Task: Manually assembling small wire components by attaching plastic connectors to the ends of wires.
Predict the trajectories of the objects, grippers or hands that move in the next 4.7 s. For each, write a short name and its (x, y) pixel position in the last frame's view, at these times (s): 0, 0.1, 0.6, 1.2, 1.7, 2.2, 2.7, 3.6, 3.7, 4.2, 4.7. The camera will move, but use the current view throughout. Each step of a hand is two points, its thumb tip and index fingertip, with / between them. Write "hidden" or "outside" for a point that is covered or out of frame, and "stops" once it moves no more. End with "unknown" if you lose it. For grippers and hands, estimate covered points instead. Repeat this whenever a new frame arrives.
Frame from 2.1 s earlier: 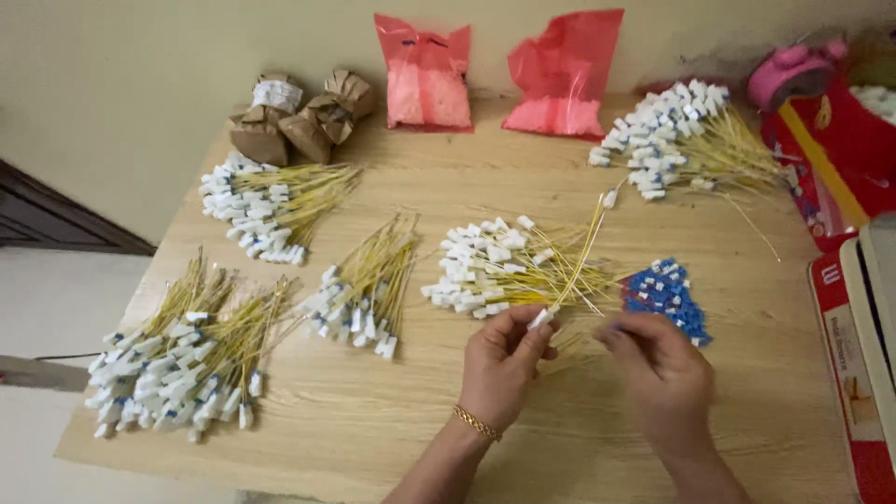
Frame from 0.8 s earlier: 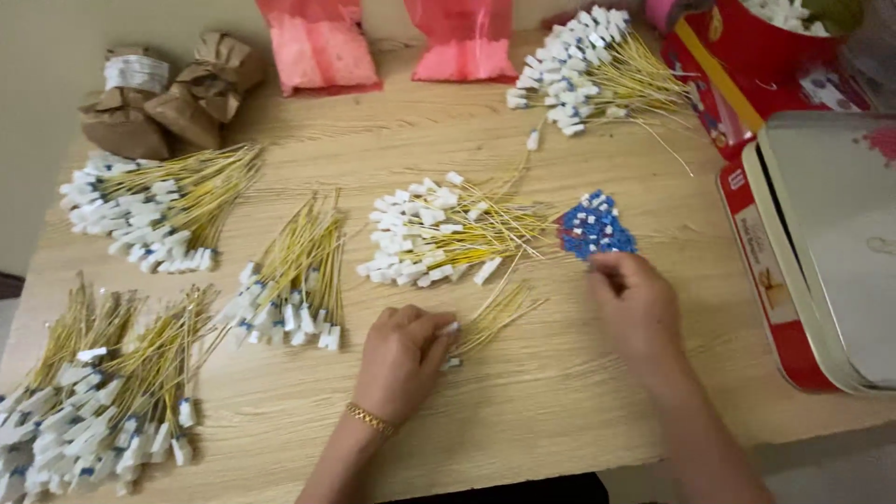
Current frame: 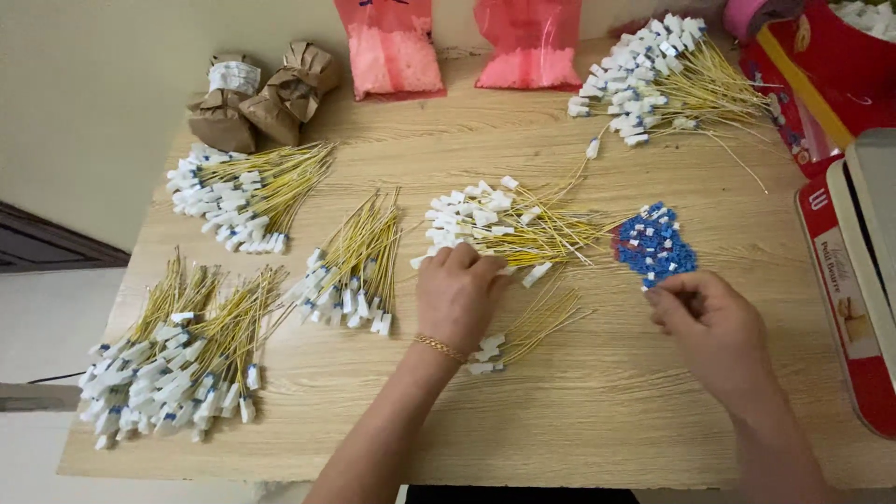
yellow wire with white connector: (571, 249) (572, 247) (582, 243) (551, 264) (548, 256) (548, 255) (555, 257) hidden hidden hidden hidden
yellow wire with white connector: hidden hidden hidden hidden hidden hidden hidden hidden hidden (560, 259) (564, 282)
tiny blue plastic clip: (645, 288) (638, 284) (606, 286) (519, 292) (515, 305) (521, 300) (515, 299) hidden hidden hidden hidden
tiny blue plastic clip: hidden hidden hidden hidden hidden hidden hidden (645, 283) (647, 282) (671, 287) (549, 306)
left hand: (510, 265)/(500, 265) (531, 265)/(522, 261) (545, 265)/(538, 249) (497, 304)/(493, 292) (516, 317)/(511, 290) (524, 319)/(517, 287) (515, 311)/(510, 289) (534, 281)/(528, 271) (536, 270)/(526, 265) (505, 279)/(505, 270) (502, 311)/(502, 286)
right hand: (655, 304)/(659, 295) (639, 304)/(638, 290) (605, 291)/(608, 278) (526, 302)/(527, 291) (515, 308)/(517, 300) (533, 300)/(526, 292) (522, 315)/(511, 294) (660, 299)/(668, 291) (661, 301)/(674, 295) (674, 302)/(681, 298) (553, 312)/(549, 298)

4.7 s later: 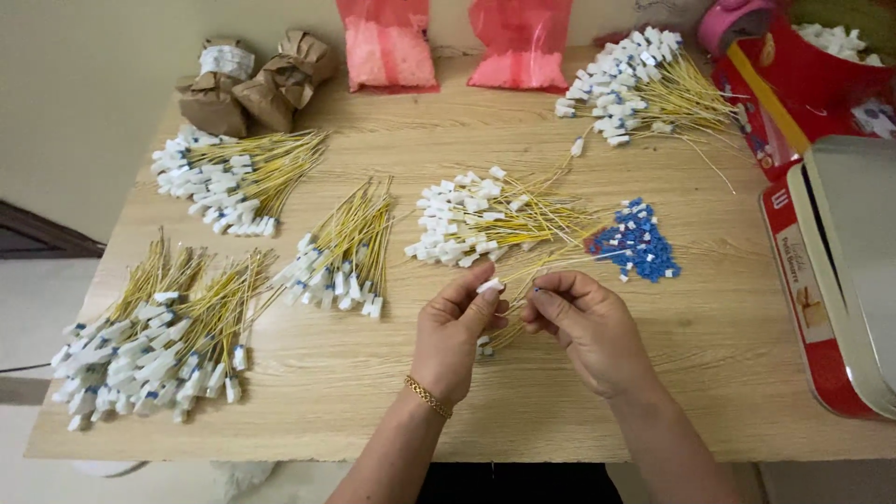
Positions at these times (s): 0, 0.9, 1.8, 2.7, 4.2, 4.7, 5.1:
yellow wire with white connector: (549, 266) (537, 258) (538, 260) (536, 266) (528, 276) (522, 286) hidden
tiny blue plastic clip: (535, 288) (534, 302) (536, 297) (511, 297) hidden hidden hidden
left hand: (492, 292)/(491, 271) (509, 306)/(504, 286) (506, 310)/(505, 289) (514, 306)/(512, 289) (495, 302)/(502, 287) (477, 300)/(475, 293) (490, 253)/(489, 239)
right hand: (539, 293)/(535, 281) (538, 303)/(533, 290) (545, 300)/(542, 289) (519, 304)/(506, 287) (510, 325)/(503, 285) (613, 279)/(625, 278) (631, 267)/(639, 272)

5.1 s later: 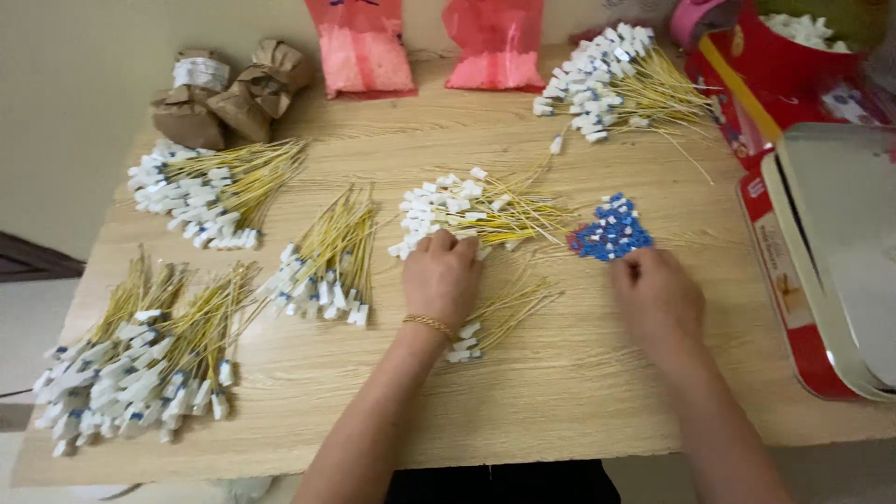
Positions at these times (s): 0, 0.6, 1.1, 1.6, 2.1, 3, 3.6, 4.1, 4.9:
yellow wire with white connector: hidden hidden (498, 265) (500, 287) (521, 207) (491, 272) (514, 263) (508, 293) hidden
tiny blue plastic clip: hidden (622, 240) (534, 273) (472, 297) hidden hidden hidden hidden hidden
left hand: (475, 259)/(473, 244) (470, 250)/(461, 240) (475, 300)/(469, 279) (461, 307)/(463, 289) (438, 230)/(439, 204) (475, 306)/(472, 286) (481, 306)/(482, 287) (471, 317)/(475, 309) (514, 245)/(505, 242)
right hand: (616, 267)/(625, 271) (629, 251)/(629, 247) (535, 281)/(535, 267) (474, 301)/(468, 294) (502, 231)/(496, 232) (480, 299)/(467, 283) (500, 311)/(477, 286) (583, 259)/(596, 261) (592, 260)/(597, 260)

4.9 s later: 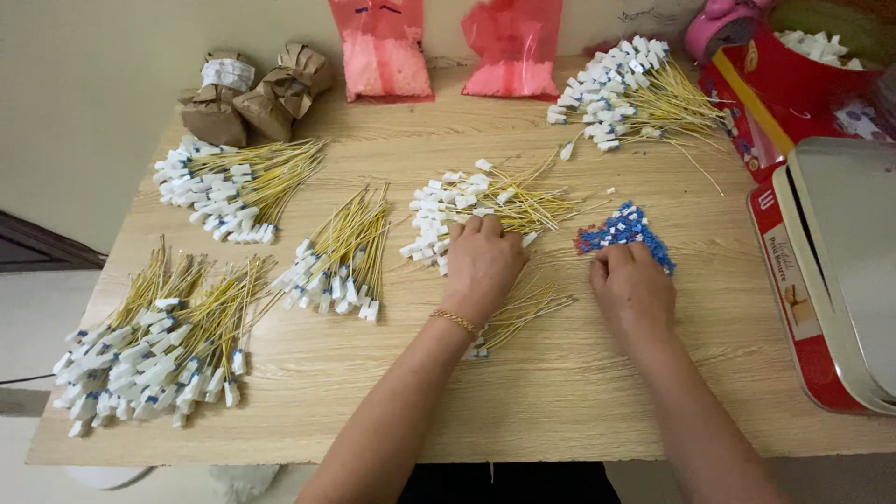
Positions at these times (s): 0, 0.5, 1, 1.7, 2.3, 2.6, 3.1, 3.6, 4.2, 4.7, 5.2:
yellow wire with white connector: (554, 223) (553, 239) (523, 228) (526, 254) (526, 251) (515, 260) (520, 268) (508, 286) hidden hidden hidden
yellow wire with white connector: hidden hidden hidden hidden hidden hidden hidden hidden hidden (491, 240) (517, 260)
tiny blue plastic clip: hidden hidden (606, 257) (526, 290) (497, 296) (499, 298) (496, 300) hidden hidden hidden hidden
tiny blue plastic clip: hidden hidden hidden hidden hidden hidden hidden (630, 269) (621, 265) (536, 286) (487, 296)
left hand: (522, 249)/(514, 246) (527, 258)/(520, 244) (452, 256)/(462, 243) (480, 297)/(482, 277) (500, 312)/(501, 289) (505, 315)/(505, 289) (497, 315)/(500, 290) (460, 324)/(462, 311) (487, 253)/(482, 251) (469, 256)/(470, 252) (493, 311)/(479, 281)
right hand: (598, 266)/(603, 267) (608, 260)/(611, 261) (610, 269)/(606, 263) (533, 295)/(522, 286) (497, 298)/(497, 293) (507, 297)/(505, 295) (503, 310)/(495, 294) (633, 281)/(634, 270) (621, 275)/(625, 272) (539, 288)/(537, 278) (493, 296)/(491, 289)

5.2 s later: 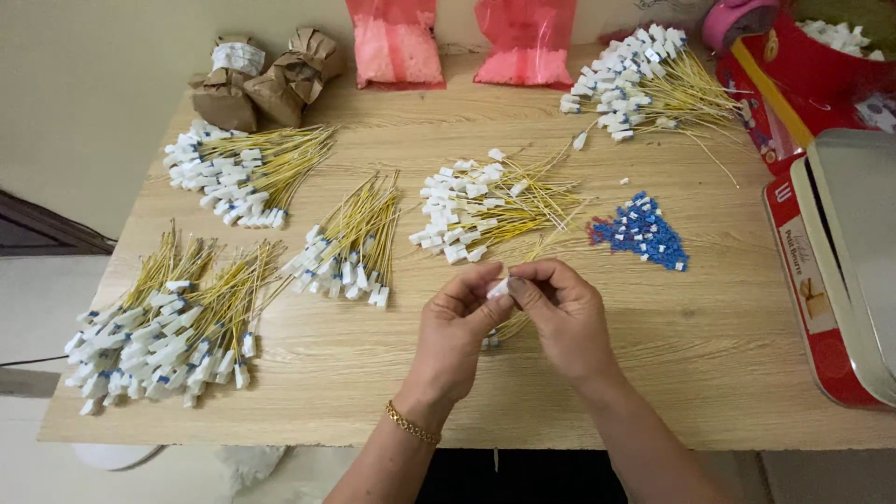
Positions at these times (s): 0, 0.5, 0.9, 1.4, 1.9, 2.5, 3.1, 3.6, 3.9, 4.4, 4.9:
yellow wire with white connector: (540, 246) (534, 259) (529, 260) (515, 287) hidden hidden hidden hidden hidden hidden hidden
yellow wire with white connector: hidden hidden hidden hidden hidden (524, 213) (526, 234) (538, 239) (553, 243) (560, 246) (535, 262)
tiny blue plastic clip: hidden hidden hidden hidden hidden hidden hidden hidden (630, 250) (530, 283) (514, 289)
left hand: (515, 297)/(501, 267) (504, 297)/(498, 281) (508, 294)/(500, 280) (473, 324)/(473, 310) (470, 241)/(471, 249) (487, 222)/(489, 208) (478, 269)/(482, 256) (487, 281)/(498, 273) (505, 287)/(513, 280) (524, 300)/(527, 286) (511, 299)/(517, 284)
right hand: (516, 282)/(514, 275) (515, 291)/(508, 276) (521, 297)/(507, 279) (579, 286)/(574, 263) (670, 284)/(666, 268) (667, 276)/(665, 266) (648, 286)/(654, 276) (648, 268)/(654, 262) (631, 257)/(638, 260) (535, 290)/(533, 283) (525, 308)/(515, 286)

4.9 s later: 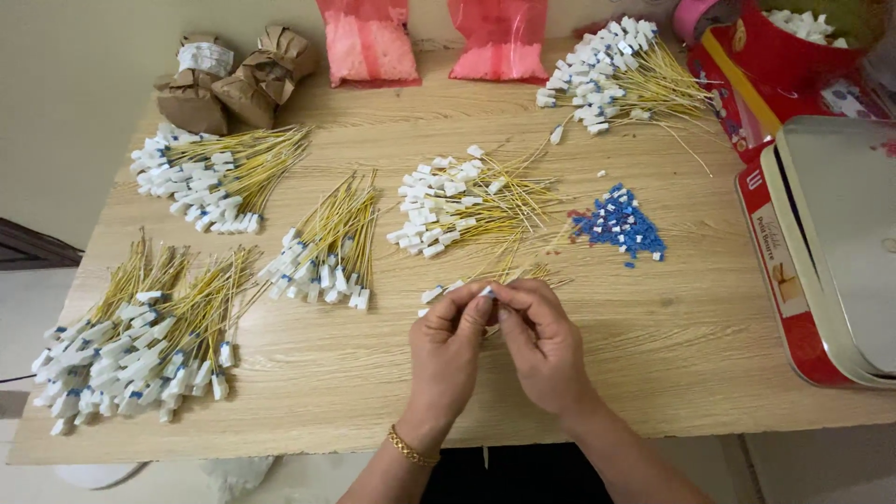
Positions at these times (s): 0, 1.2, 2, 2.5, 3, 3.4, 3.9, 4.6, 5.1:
small bunch of yellow wires with connectors: (490, 297) (490, 297) (500, 283) (495, 287) (475, 262) (462, 277) (478, 284) (448, 276) (326, 229)
left hand: (487, 301)/(493, 286) (500, 302)/(491, 273) (490, 308)/(490, 282) (477, 303)/(483, 276) (461, 277)/(469, 256) (455, 288)/(473, 291) (469, 299)/(485, 294) (452, 293)/(473, 291) (311, 223)/(303, 229)
right hand: (501, 310)/(490, 288) (574, 283)/(562, 260) (555, 274)/(538, 259) (537, 272)/(529, 263) (553, 268)/(543, 255) (540, 263)/(539, 240) (518, 247)/(519, 246) (591, 222)/(589, 230) (612, 250)/(612, 250)

